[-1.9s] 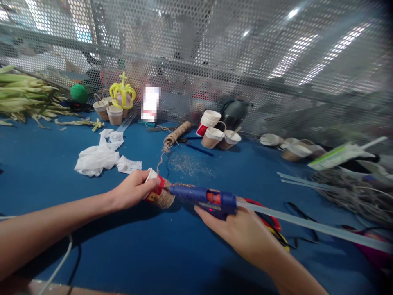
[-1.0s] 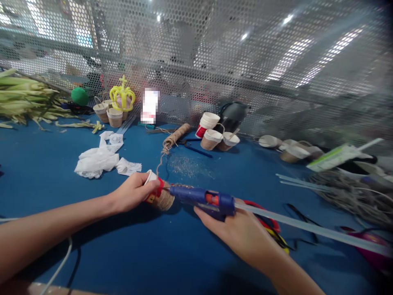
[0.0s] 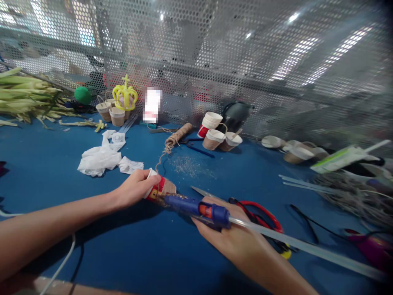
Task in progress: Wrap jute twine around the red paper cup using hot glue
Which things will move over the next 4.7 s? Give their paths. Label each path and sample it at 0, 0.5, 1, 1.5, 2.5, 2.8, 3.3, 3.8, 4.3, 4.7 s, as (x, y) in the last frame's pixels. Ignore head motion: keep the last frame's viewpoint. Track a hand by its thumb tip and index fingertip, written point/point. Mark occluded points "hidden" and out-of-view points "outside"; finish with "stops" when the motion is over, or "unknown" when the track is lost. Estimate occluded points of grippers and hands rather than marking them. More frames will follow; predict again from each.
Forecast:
blue hot glue gun: (204, 205) (207, 199) (205, 193) (205, 192) (209, 196) (210, 197) (208, 194) (223, 161) (204, 160) (207, 164)
left hand: (164, 178)/(169, 188) (163, 180)/(164, 191) (161, 181)/(161, 194) (162, 181)/(161, 193) (162, 182)/(163, 193) (162, 183)/(164, 193) (162, 184)/(162, 196) (163, 182)/(162, 194) (161, 180)/(160, 193) (163, 186)/(157, 199)

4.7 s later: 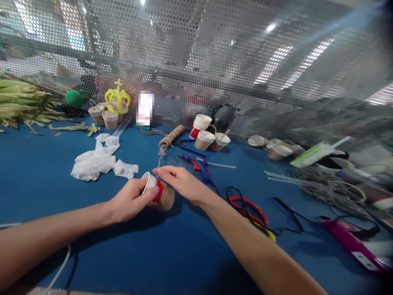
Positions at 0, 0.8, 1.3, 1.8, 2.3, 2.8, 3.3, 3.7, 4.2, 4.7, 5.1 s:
red paper cup wrapped in twine: (158, 193) (158, 199) (161, 200) (162, 199) (163, 198) (163, 198) (152, 183) (154, 183) stops
jute twine strand: (158, 168) (169, 175) (168, 176) (167, 176) (167, 175) (166, 173) (156, 161) stops
left hand: (158, 187)/(153, 200) (162, 180)/(159, 192) (163, 183)/(160, 196) (162, 187)/(162, 197) (159, 189)/(161, 199) (159, 193)/(155, 206) (150, 167)/(154, 173) (150, 166)/(155, 174) (155, 168)/(161, 176) stops
right hand: (159, 171)/(156, 177) (170, 167)/(170, 170) (168, 169)/(169, 173) (167, 171)/(169, 177) (166, 175)/(167, 179) (164, 177)/(165, 182) (164, 175)/(167, 162) (156, 193)/(163, 165) (158, 187)/(165, 166) stops

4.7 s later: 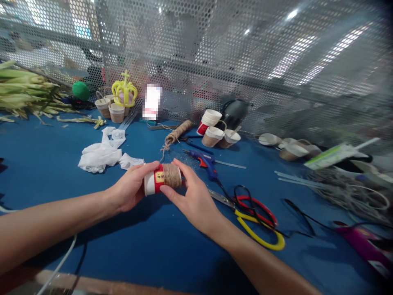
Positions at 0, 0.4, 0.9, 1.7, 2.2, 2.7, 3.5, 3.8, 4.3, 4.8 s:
red paper cup wrapped in twine: (163, 178) (163, 178) (163, 178) (163, 174) (171, 183) (166, 191) stops
blue hot glue gun: (207, 162) (207, 162) (207, 162) (207, 162) (207, 162) (207, 162) (205, 161) (205, 160) (206, 162) (226, 160)
left hand: (160, 162)/(165, 169) (161, 162)/(165, 171) (162, 164)/(167, 172) (164, 166)/(170, 167) (174, 196)/(177, 187) (173, 186)/(171, 191) (172, 185)/(174, 190) (168, 181)/(172, 187) (167, 181)/(168, 189) (175, 185)/(170, 190)
right hand: (163, 186)/(172, 159) (166, 185)/(172, 160) (165, 183)/(172, 162) (165, 187)/(173, 156) (182, 184)/(178, 173) (176, 199)/(176, 180) (187, 146)/(188, 148) (204, 162)/(210, 166) (204, 166)/(208, 169) (213, 166)/(211, 171)

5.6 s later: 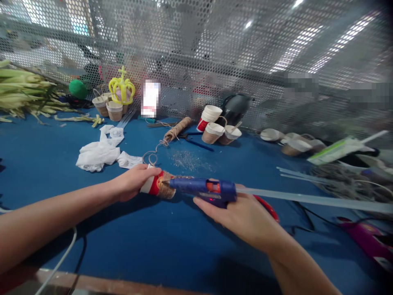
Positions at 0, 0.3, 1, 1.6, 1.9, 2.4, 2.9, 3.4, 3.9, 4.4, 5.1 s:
red paper cup wrapped in twine: (159, 183) (159, 182) (160, 183) (161, 184) stops
left hand: (165, 170)/(169, 179) (166, 169)/(170, 179) (166, 169)/(169, 179) (166, 171)/(172, 181) (168, 171)/(174, 182) (167, 175)/(175, 184) (165, 175)/(171, 188) (164, 177)/(168, 191) (165, 177)/(170, 190) (165, 175)/(174, 184) (166, 171)/(175, 182)
right hand: (197, 198)/(203, 206) (201, 195)/(200, 205) (196, 198)/(203, 206) (198, 198)/(208, 208) (199, 202)/(207, 209) (201, 200)/(210, 208) (208, 195)/(207, 206) (205, 193)/(208, 204) (205, 195)/(212, 207) (205, 196)/(214, 209) (204, 201)/(202, 208)

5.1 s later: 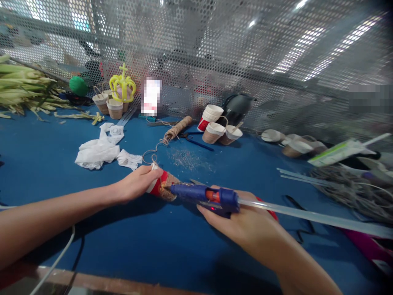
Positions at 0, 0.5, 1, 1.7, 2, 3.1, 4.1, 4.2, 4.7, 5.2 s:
blue hot glue gun: (209, 197) (212, 194) (214, 186) (215, 185) (215, 186) (218, 187) (219, 187) (219, 188) (217, 195) (236, 178)
left hand: (165, 170)/(174, 181) (165, 173)/(172, 182) (164, 176)/(165, 191) (165, 178)/(166, 194) (164, 179)/(165, 194) (165, 180)/(167, 194) (165, 179)/(167, 194) (166, 178)/(170, 193) (167, 176)/(174, 188) (163, 168)/(167, 180)
right hand: (203, 201)/(201, 208) (206, 196)/(206, 209) (207, 193)/(209, 203) (205, 194)/(219, 209) (206, 194)/(215, 207) (207, 197)/(222, 211) (206, 198)/(229, 219) (206, 198)/(229, 219) (205, 204)/(215, 214) (217, 189)/(213, 190)

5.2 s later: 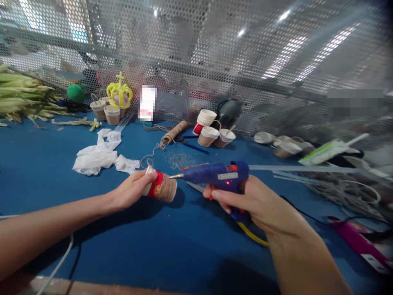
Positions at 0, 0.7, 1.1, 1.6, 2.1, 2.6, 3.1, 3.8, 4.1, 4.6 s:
red paper cup wrapped in twine: (160, 186) (164, 189) (168, 196) (167, 199) (163, 199) (167, 204) (169, 204) (168, 205) (170, 204) (171, 203)
blue hot glue gun: (221, 179) (210, 154) (200, 159) stops
jute twine strand: (147, 157) (147, 157) (147, 157) (177, 174) (182, 176) (179, 176) (176, 178) (178, 178) (175, 178) (174, 177)
left hand: (159, 172)/(164, 184) (162, 176)/(169, 189) (166, 185)/(172, 202) (166, 181)/(167, 196) (165, 179)/(166, 191) (167, 186)/(166, 201) (168, 189)/(169, 205) (167, 189)/(165, 204) (168, 192)/(170, 207) (166, 198)/(158, 215)
right hand: (210, 191)/(207, 192) (208, 153)/(213, 167) (188, 156)/(191, 166) (175, 164)/(172, 170) (180, 164)/(181, 174) (176, 165)/(177, 173) (173, 166)/(174, 176) (175, 166)/(177, 176) (173, 167)/(173, 177) (169, 172)/(173, 183)

